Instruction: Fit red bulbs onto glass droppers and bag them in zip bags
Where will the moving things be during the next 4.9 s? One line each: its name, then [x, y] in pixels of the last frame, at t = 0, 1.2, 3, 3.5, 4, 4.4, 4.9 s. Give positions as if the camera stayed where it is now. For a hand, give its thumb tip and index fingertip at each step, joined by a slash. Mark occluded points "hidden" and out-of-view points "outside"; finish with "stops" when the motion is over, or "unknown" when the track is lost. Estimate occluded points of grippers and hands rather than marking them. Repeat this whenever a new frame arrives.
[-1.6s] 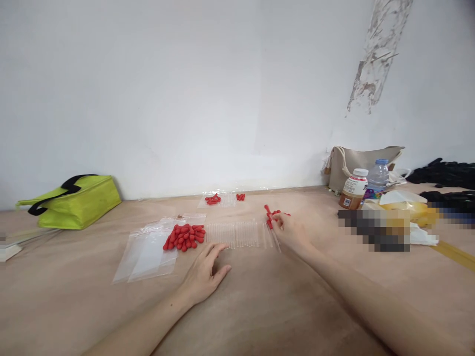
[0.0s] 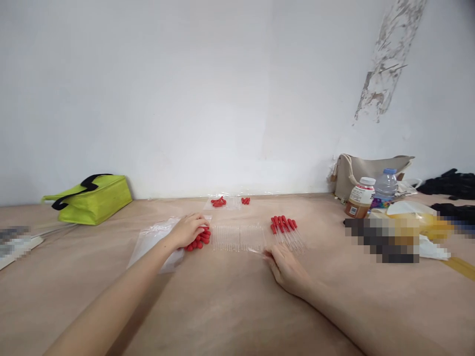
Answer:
red rubber bulb: [206, 227] [231, 259] [233, 276] [269, 212] [269, 227] stops
clear glass dropper tube: [260, 252] [250, 256] [247, 275] [276, 225] [272, 239] stops
clear glass dropper tube: hidden hidden hidden hidden hidden [263, 241] [264, 253]
left hand: [206, 229]/[208, 231] [230, 261]/[235, 259] [238, 277]/[240, 281] [231, 271]/[236, 259] [231, 274]/[234, 273] [233, 275]/[236, 277] [201, 224]/[201, 223]
right hand: [269, 258]/[265, 257] [258, 259]/[250, 257] [250, 275]/[252, 281] [275, 222]/[275, 219] [269, 230]/[271, 234] [267, 236]/[270, 242] [272, 258]/[266, 257]

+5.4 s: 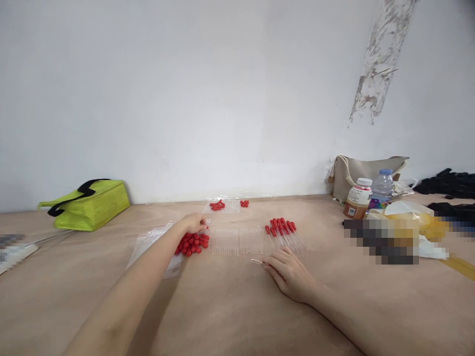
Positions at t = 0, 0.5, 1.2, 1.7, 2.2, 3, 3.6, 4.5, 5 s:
red rubber bulb: [203, 222] [228, 264] [234, 272] [235, 278] [231, 280] [267, 221] [268, 228] stops
clear glass dropper tube: [260, 262] [251, 258] [248, 271] [249, 276] [246, 278] [272, 233] [272, 241] hidden hidden
clear glass dropper tube: hidden hidden hidden hidden hidden hidden hidden [261, 233] [262, 247]
left hand: [211, 225]/[206, 226] [231, 269]/[236, 265] [237, 274]/[241, 280] [240, 280]/[242, 288] [240, 280]/[241, 288] [228, 278]/[233, 251] [229, 277]/[237, 260] [207, 230]/[209, 233] [204, 235]/[209, 235]
right hand: [270, 266]/[261, 265] [258, 262]/[252, 263] [256, 274]/[249, 273] [256, 275]/[253, 279] [250, 277]/[251, 285] [273, 231]/[274, 232] [271, 232]/[272, 235] [265, 234]/[267, 237] [270, 252]/[265, 250]

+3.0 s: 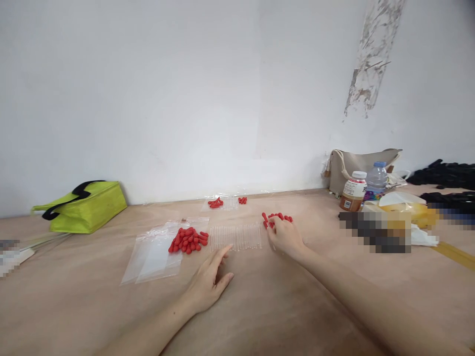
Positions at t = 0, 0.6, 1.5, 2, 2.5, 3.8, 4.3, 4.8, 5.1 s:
clear glass dropper tube: [269, 228] [269, 236] hidden hidden hidden [272, 238] stops
red rubber bulb: hidden hidden hidden [205, 227] hidden [229, 258] [231, 267] [229, 270] [229, 271]
clear glass dropper tube: hidden hidden [259, 229] [260, 242] [260, 243] [243, 258] [244, 265] [243, 268] [241, 270]
left hand: [228, 273]/[232, 247] [229, 273]/[235, 256] [206, 228]/[207, 231] [203, 233]/[207, 233] unknown
right hand: [271, 226]/[271, 227] [268, 227]/[270, 231] [263, 229]/[265, 232] [268, 247]/[263, 245] [268, 247]/[262, 248] [253, 262]/[250, 264] [254, 263]/[251, 268] [248, 267]/[250, 273] [247, 271]/[252, 273]

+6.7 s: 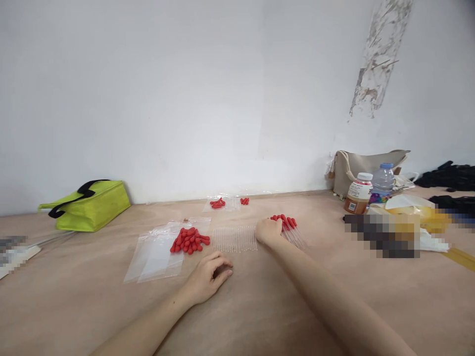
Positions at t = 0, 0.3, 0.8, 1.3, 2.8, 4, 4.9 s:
red rubber bulb: hidden hidden hidden [204, 227] [235, 257] [233, 272] [263, 217]
clear glass dropper tube: [258, 235] [261, 229] [270, 235] [273, 239] [249, 256] [248, 270] [268, 229]
left hand: [230, 270]/[234, 269] [229, 268]/[232, 267] [200, 228]/[193, 232] [207, 230]/[201, 235] [236, 260]/[241, 260] [242, 274]/[240, 282] [232, 271]/[235, 271]
right hand: [261, 230]/[261, 231] [265, 230]/[268, 233] [276, 241]/[274, 241] [275, 246]/[269, 238] [258, 261]/[256, 263] [254, 269]/[256, 277] [269, 226]/[270, 225]

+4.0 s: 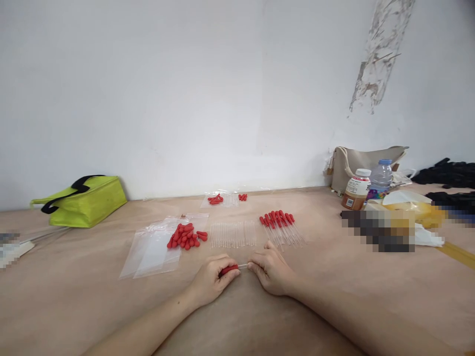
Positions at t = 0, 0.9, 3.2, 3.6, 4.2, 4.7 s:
red rubber bulb: [230, 268] [261, 213] [262, 220] stops
clear glass dropper tube: [245, 266] [266, 225] hidden hidden hidden hidden
red rubber bulb: hidden hidden [205, 227] [212, 236] [225, 252] [228, 256]
clear glass dropper tube: hidden hidden [262, 245] [261, 244] [260, 245] [243, 254]
left hand: [239, 270]/[237, 277] [229, 266]/[232, 267] [209, 234]/[206, 235] unknown
right hand: [252, 264]/[253, 272] [267, 222]/[267, 221] [268, 247]/[267, 250] [268, 248]/[268, 250] [267, 249]/[266, 250] [252, 256]/[251, 258]

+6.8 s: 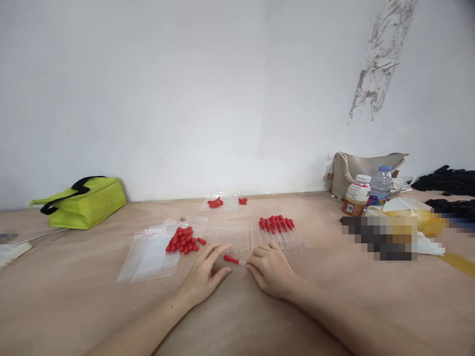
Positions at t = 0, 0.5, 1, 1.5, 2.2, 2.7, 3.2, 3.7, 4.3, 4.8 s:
red rubber bulb: [231, 259] [268, 218] [261, 223] hidden hidden hidden hidden hidden hidden hidden
clear glass dropper tube: [246, 263] [273, 230] hidden hidden hidden hidden hidden hidden hidden hidden
red rubber bulb: [202, 241] [202, 241] [202, 241] [202, 241] [221, 260] [228, 266] [230, 272] [232, 276] [231, 272] [261, 218]
clear glass dropper tube: hidden hidden hidden [253, 235] [253, 250] [244, 265] [243, 268] [244, 274] [242, 271] [266, 230]
left hand: [228, 267]/[232, 251] [226, 269]/[231, 263] [227, 269]/[231, 270] [203, 244]/[206, 241] [226, 259]/[223, 260] [232, 269]/[237, 268] [234, 273]/[238, 279] [237, 278]/[238, 284] [232, 275]/[238, 271] [225, 271]/[230, 267]
right hand: [251, 262]/[254, 268] [275, 226]/[275, 225] [263, 229]/[265, 234] [257, 232]/[260, 236] [262, 255]/[256, 254] [254, 268]/[251, 268] [255, 266]/[247, 270] [254, 272]/[250, 276] [247, 277]/[249, 280] [267, 226]/[266, 225]

